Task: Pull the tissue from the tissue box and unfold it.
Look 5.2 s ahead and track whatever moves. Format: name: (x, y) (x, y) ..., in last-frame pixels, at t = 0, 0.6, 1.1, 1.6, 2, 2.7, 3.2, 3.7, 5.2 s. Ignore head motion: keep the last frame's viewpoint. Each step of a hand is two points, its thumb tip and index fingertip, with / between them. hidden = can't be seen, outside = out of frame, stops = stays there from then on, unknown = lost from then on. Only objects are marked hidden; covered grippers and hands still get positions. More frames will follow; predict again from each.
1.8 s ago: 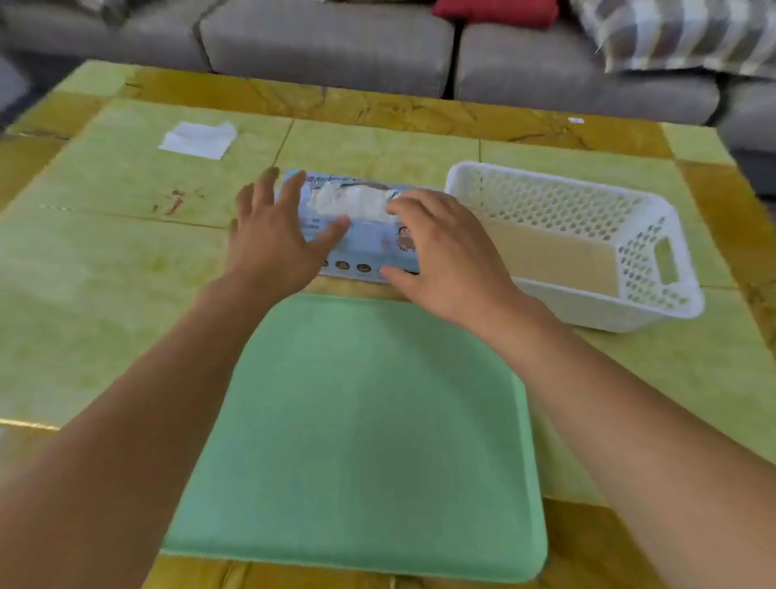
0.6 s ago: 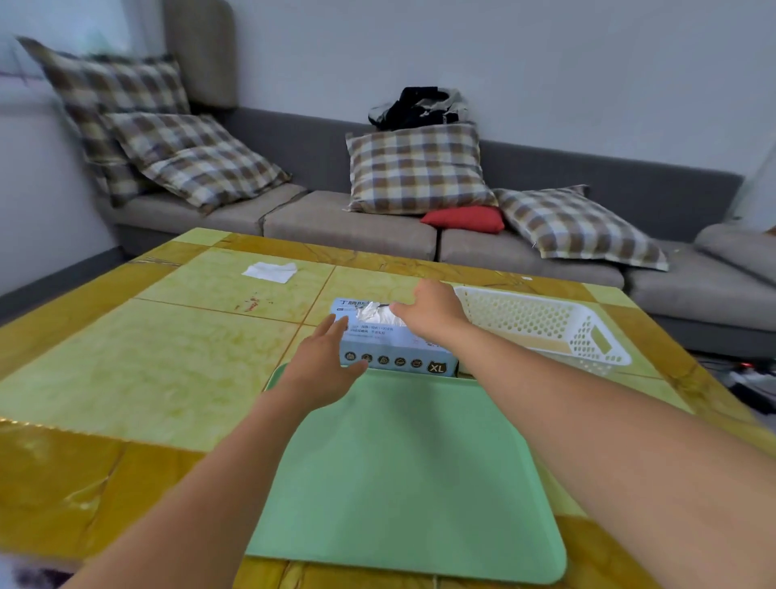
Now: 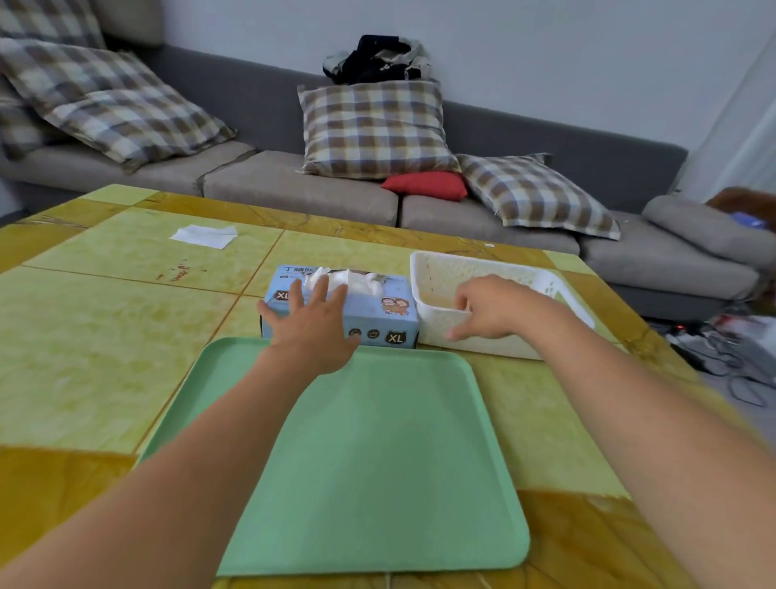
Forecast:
white perforated plastic basket: (497, 306) (590, 423) (722, 561) stops
crumpled bunch of white gloves: (346, 283) (346, 283) (331, 280) (347, 268) (351, 256) (370, 235) (393, 169) (316, 321) (238, 405)
left hand: (361, 330)/(342, 281) (354, 321)/(329, 267) (347, 309)/(311, 275) (346, 310)/(309, 274) (344, 303)/(318, 281) (327, 298)/(306, 273) (327, 302)/(309, 276) (264, 285)/(265, 306) (237, 385)/(228, 382)
right hand: (445, 333)/(461, 310) (489, 355)/(516, 362) (330, 283)/(361, 287) (339, 277)/(358, 288) (329, 273)/(360, 255) (367, 235)/(383, 232) (398, 147)/(405, 145) (304, 319)/(301, 310) (257, 382)/(280, 373)

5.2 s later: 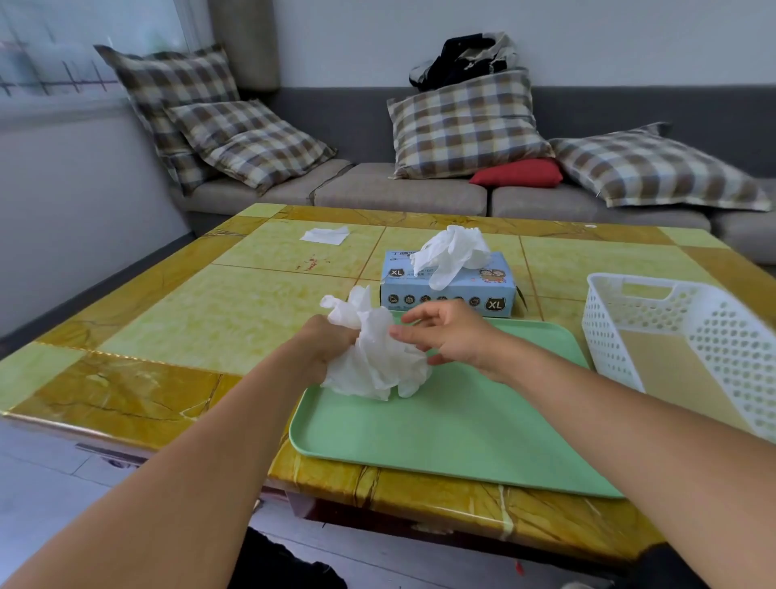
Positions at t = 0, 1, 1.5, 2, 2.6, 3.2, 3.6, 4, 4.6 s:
crumpled bunch of white gloves: (371, 350) (407, 345) (382, 375) (365, 364) (420, 370) stops
white disposable glove: hidden (458, 308) (399, 330) (547, 267) (567, 360) (561, 320) (531, 366) (514, 389) (523, 388)
left hand: (366, 340)/(358, 338) (382, 299)/(394, 340) (378, 332)/(380, 349) (350, 340)/(350, 315) (543, 306)/(544, 300) (546, 276)/(541, 295) (544, 280)/(545, 300) (506, 306)/(502, 308) (491, 438)/(493, 423)
right hand: (388, 328)/(400, 328) (453, 273)/(436, 277) (417, 323)/(423, 322) (549, 206)/(533, 214) (562, 242)/(524, 273) (558, 261)/(528, 244) (538, 295)/(513, 273) (523, 329)/(521, 319) (555, 456)/(540, 436)

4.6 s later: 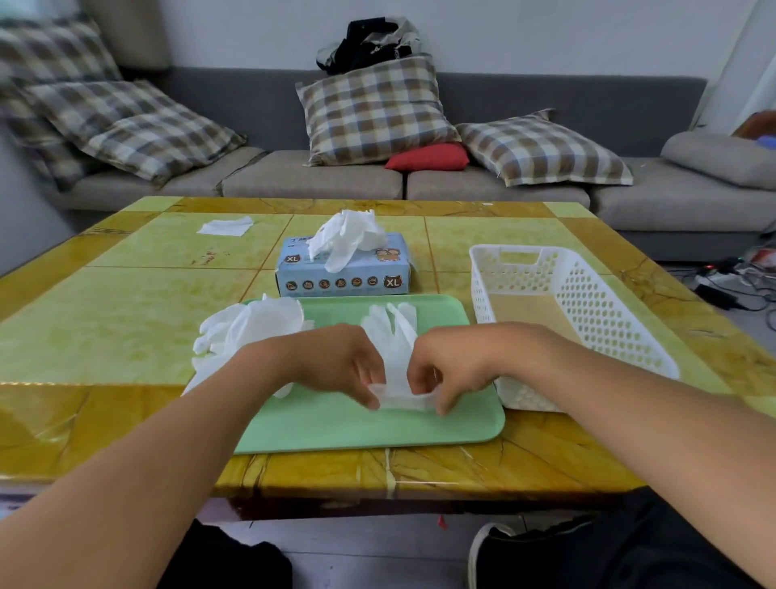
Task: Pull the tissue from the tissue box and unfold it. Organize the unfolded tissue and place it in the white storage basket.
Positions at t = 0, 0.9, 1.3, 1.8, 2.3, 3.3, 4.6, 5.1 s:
crumpled bunch of white gloves: (249, 342) (249, 342) (249, 342) (241, 369) (248, 345) stops
white disposable glove: (394, 355) (410, 376) (418, 399) stops
white disposable glove: hidden hidden hidden (277, 340) (368, 282) (403, 341) (412, 370) (416, 373)
left hand: (378, 407)/(382, 393) (396, 407)/(369, 351) (258, 256)/(258, 264) (269, 347)/(272, 335) (352, 286)/(346, 274) (377, 257)/(381, 261) (362, 320)/(348, 327) (375, 346)/(363, 344)
right hand: (436, 413)/(424, 398) (433, 358)/(443, 334) (300, 347)/(306, 324) (293, 337)/(310, 318) (372, 218)/(373, 197) (414, 282)/(408, 277) (417, 311)/(416, 313) (382, 325)/(382, 319)

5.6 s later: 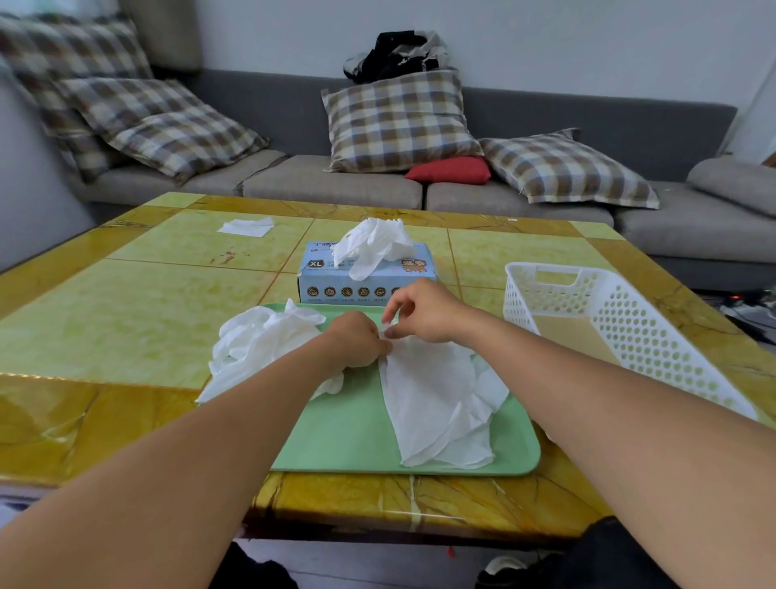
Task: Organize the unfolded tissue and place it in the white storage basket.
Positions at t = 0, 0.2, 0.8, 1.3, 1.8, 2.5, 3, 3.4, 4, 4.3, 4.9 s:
left hand: (389, 344)/(374, 354) (387, 347)/(371, 352) (392, 373)/(368, 324) (411, 371)/(387, 339) (424, 391)/(380, 361) (444, 442)/(428, 355) (442, 442)/(428, 354) (445, 443)/(426, 357) (437, 388)/(411, 349) (435, 384)/(412, 343) (445, 400)/(422, 324)
right hand: (388, 333)/(387, 322) (419, 315)/(429, 316) (394, 331)/(400, 325) (441, 332)/(453, 326) (440, 326)/(441, 315) (454, 356)/(475, 345) (445, 339)/(465, 332) (453, 335)/(457, 330) (439, 340)/(447, 332) (460, 340)/(462, 332) (446, 325)/(450, 308)

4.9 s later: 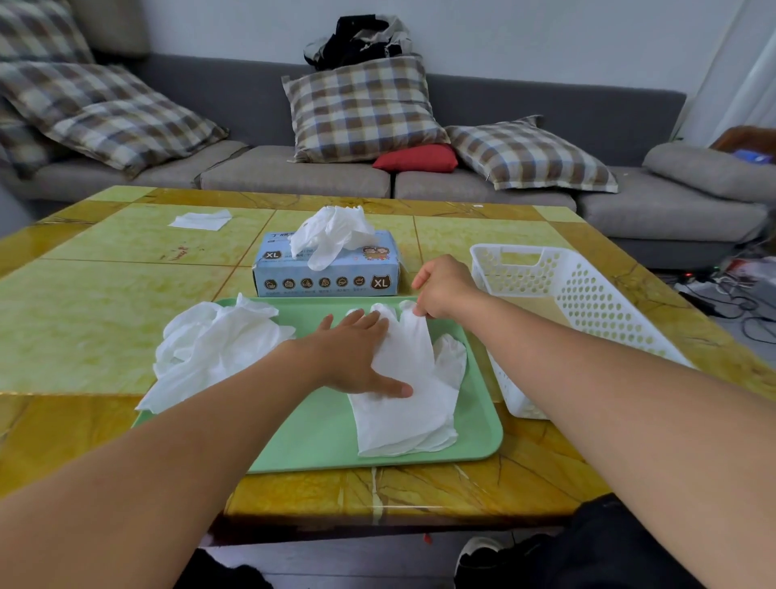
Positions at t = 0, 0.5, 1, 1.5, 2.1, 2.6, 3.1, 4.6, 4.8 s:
white disposable glove: (410, 391) (410, 391) (410, 391) (410, 391) (399, 384) (410, 334) (427, 313) (565, 338) (558, 341)
white disposable glove: (405, 381) (410, 381) (410, 381) (409, 379) (396, 377) (405, 330) (422, 309) (559, 335) (552, 339)
left hand: (410, 389)/(386, 313) (436, 437)/(407, 403) (432, 439)/(404, 409) (432, 425)/(392, 403) (397, 452)/(379, 433) (424, 328)/(410, 314) (426, 184)/(445, 215) (572, 380)/(566, 368) (560, 382)/(578, 399)
right hand: (410, 313)/(414, 295) (456, 357)/(447, 349) (454, 362)/(448, 350) (447, 339)/(436, 335) (438, 452)/(432, 430) (436, 311)/(440, 310) (447, 220)/(421, 227) (608, 384)/(614, 376) (608, 386)/(605, 391)

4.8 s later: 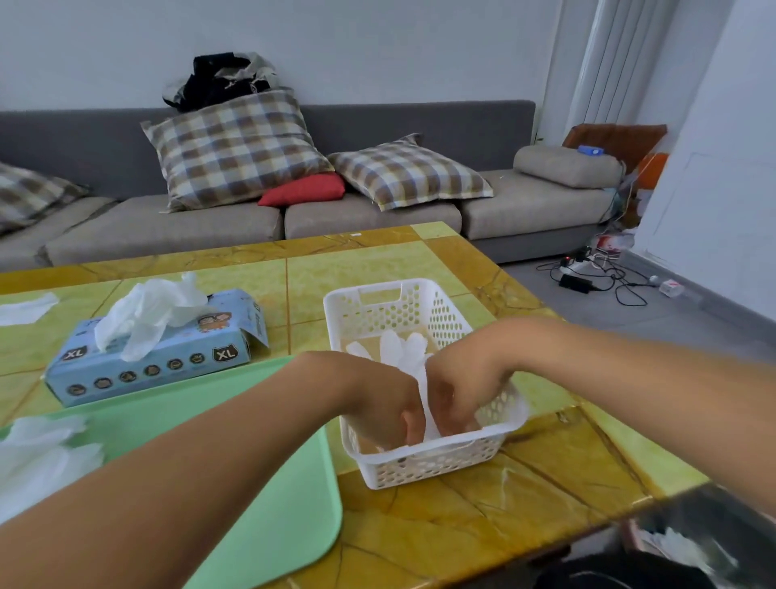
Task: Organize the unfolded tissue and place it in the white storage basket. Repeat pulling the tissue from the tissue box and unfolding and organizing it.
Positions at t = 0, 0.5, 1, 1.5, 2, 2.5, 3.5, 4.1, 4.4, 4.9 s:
crumpled bunch of white gloves: (42, 464) (42, 464) (42, 464) (26, 514) (7, 502) outside outside outside outside outside
white disposable glove: (406, 383) (417, 398) (400, 372) stops
white disposable glove: (404, 379) (414, 394) (398, 369) stops
white disposable glove: hidden hidden hidden (36, 492) (174, 403) (163, 436) (159, 361) (204, 487) (230, 497) (230, 497)
left hand: (400, 436)/(424, 446) (399, 442)/(369, 403) (120, 396)/(120, 379) outside/(5, 470) (17, 486)/(10, 460) (117, 392)/(118, 390) (111, 309)/(120, 314) (151, 566)/(187, 548) (179, 499)/(182, 463) (12, 437)/(0, 418)
right hand: (450, 425)/(450, 429) (416, 408)/(387, 333) (134, 453)/(130, 431) (52, 519)/(38, 506) (179, 360)/(163, 375) (162, 305)/(106, 380) (184, 301)/(180, 299) (230, 576)/(236, 547) (200, 501)/(205, 445) outside

